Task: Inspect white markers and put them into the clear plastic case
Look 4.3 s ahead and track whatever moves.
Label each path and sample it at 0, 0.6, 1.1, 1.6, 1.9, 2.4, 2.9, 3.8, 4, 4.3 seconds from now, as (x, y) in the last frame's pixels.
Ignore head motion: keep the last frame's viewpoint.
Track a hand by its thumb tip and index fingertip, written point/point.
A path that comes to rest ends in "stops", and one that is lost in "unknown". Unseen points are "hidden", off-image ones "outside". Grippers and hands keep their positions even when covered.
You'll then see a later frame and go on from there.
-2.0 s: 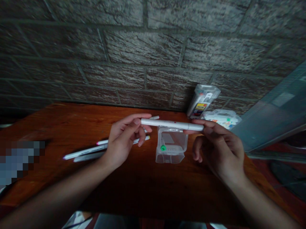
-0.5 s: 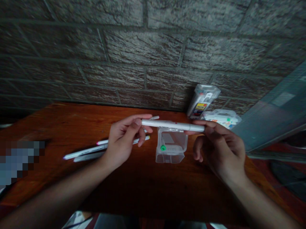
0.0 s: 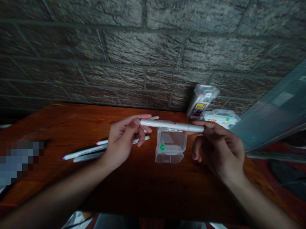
white marker with ochre ends: (172, 125) (172, 125) (172, 125) (172, 126) (172, 127) (173, 130) (173, 134) stops
left hand: (142, 119)/(151, 115) (141, 118)/(151, 115) (141, 117)/(151, 116) (144, 122)/(150, 116) (146, 123)/(152, 119) (155, 131)/(154, 127) (157, 134)/(154, 131) (159, 138)/(156, 131) (158, 137)/(157, 130) (158, 135)/(157, 131)
right hand: (204, 126)/(194, 122) (205, 126)/(194, 122) (205, 125)/(193, 122) (203, 127)/(193, 121) (201, 126)/(194, 124) (189, 133)/(194, 131) (185, 137)/(192, 134) (188, 136)/(187, 131) (191, 134)/(187, 130) (186, 137)/(188, 131)

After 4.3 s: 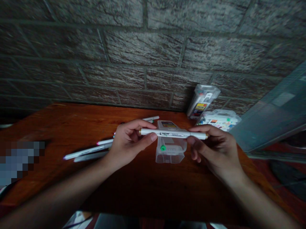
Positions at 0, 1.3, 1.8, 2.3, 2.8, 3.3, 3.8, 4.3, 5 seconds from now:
white marker with ochre ends: (174, 134) (174, 132) (174, 134) (173, 130) (173, 130) (172, 128) stops
left hand: (158, 135)/(157, 131) (155, 131)/(157, 128) (158, 135)/(158, 131) (152, 126)/(157, 123) (153, 127)/(156, 123) (149, 123)/(155, 120) (146, 121)/(154, 118) stops
right hand: (187, 138)/(189, 131) (193, 132)/(189, 129) (187, 137)/(188, 131) (195, 130)/(190, 129) (194, 130)/(192, 126) (198, 127)/(193, 125) (199, 125)/(196, 124) stops

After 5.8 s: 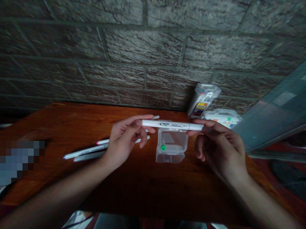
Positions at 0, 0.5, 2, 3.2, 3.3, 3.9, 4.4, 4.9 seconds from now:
left hand: (144, 121)/(153, 115) (143, 120)/(153, 116) (145, 120)/(154, 116) (145, 119)/(155, 118) (146, 119)/(155, 117) (148, 120)/(154, 118) (151, 125)/(154, 117) (153, 127)/(154, 119)
right hand: (203, 125)/(195, 121) (204, 125)/(198, 122) (204, 124)/(197, 122) (209, 121)/(199, 122) (209, 121)/(199, 122) (210, 120)/(198, 122) (202, 127)/(196, 121) (196, 130)/(195, 124)

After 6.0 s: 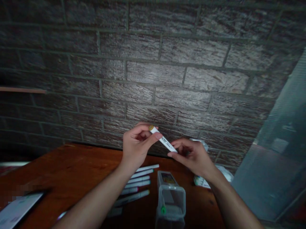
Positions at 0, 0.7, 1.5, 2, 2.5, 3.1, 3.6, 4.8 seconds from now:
white marker with ochre ends: (164, 141) (177, 156) (183, 163) (183, 165) (183, 164) (183, 164) (180, 161) (183, 165)
left hand: (164, 134)/(157, 135) (182, 161)/(180, 155) (183, 166)/(184, 161) (184, 166)/(185, 163) (182, 166)/(184, 161) (182, 165)/(183, 161) (182, 165)/(183, 160) (180, 161)/(180, 160)
right hand: (168, 153)/(168, 148) (174, 159)/(170, 154) (175, 155)/(172, 153) (175, 156)/(172, 153) (174, 156)/(172, 153) (175, 157)/(172, 154) (176, 155)/(174, 152) (179, 168)/(180, 165)

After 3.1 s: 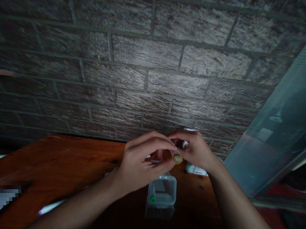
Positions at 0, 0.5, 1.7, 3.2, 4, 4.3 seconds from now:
right hand: (167, 146)/(165, 143) (169, 145)/(167, 141) (170, 159)/(172, 156) (171, 160)/(175, 156) stops

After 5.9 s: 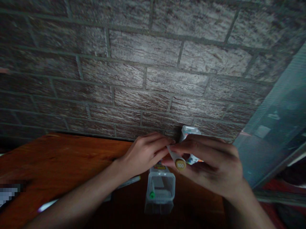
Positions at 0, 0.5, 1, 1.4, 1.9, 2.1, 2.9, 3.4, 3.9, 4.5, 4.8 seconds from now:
right hand: (171, 158)/(173, 155) (171, 159)/(172, 154) (170, 158)/(172, 153) (172, 158)/(172, 154) (171, 157)/(172, 154) (170, 158)/(172, 154) (171, 157)/(172, 155) (170, 155)/(172, 153) (168, 156)/(171, 153) (167, 165)/(169, 154) (172, 173)/(174, 157)

